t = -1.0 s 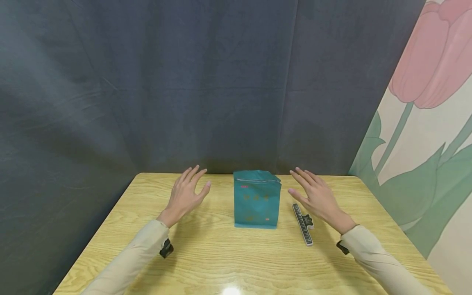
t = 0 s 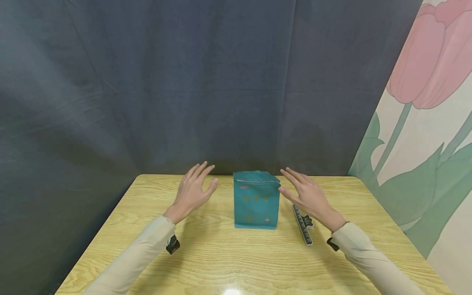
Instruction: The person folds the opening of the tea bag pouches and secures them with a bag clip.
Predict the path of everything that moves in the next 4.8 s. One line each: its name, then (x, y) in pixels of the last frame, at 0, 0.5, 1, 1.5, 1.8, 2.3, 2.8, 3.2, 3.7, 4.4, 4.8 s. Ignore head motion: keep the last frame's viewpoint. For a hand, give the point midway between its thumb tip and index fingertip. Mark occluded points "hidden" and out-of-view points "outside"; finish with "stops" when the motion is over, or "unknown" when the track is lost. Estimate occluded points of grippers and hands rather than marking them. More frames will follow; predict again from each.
left hand: (221, 173) (227, 171) (230, 169) (233, 167) (236, 167) (239, 168) (247, 170) (248, 173) (248, 172) (253, 172) (254, 171)
right hand: (286, 181) (282, 180) (279, 180) (274, 179) (272, 179) (273, 179) (275, 180) (276, 180) stops

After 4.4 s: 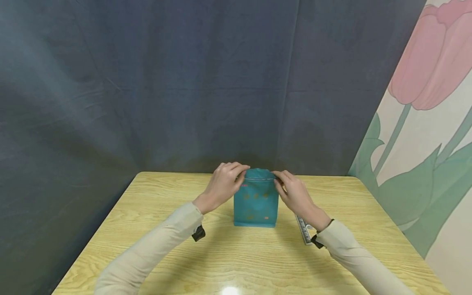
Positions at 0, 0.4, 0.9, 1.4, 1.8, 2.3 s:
left hand: (254, 171) (255, 170) (262, 171) (269, 174) stops

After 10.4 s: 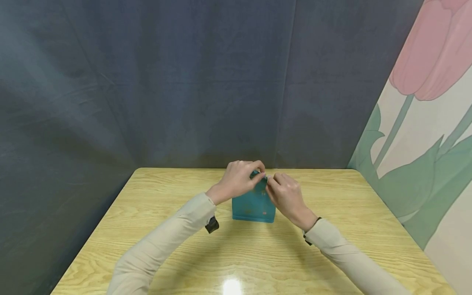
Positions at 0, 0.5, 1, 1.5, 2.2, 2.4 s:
left hand: (271, 174) (268, 175) (267, 176) (260, 177) (258, 181) (257, 181)

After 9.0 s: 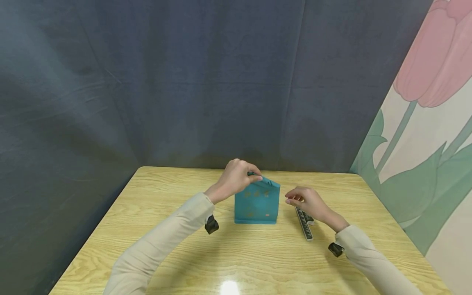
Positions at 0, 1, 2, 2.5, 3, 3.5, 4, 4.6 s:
right hand: (291, 199) (307, 208) (309, 214) (311, 215) (311, 213) (310, 213) (309, 213) (307, 207)

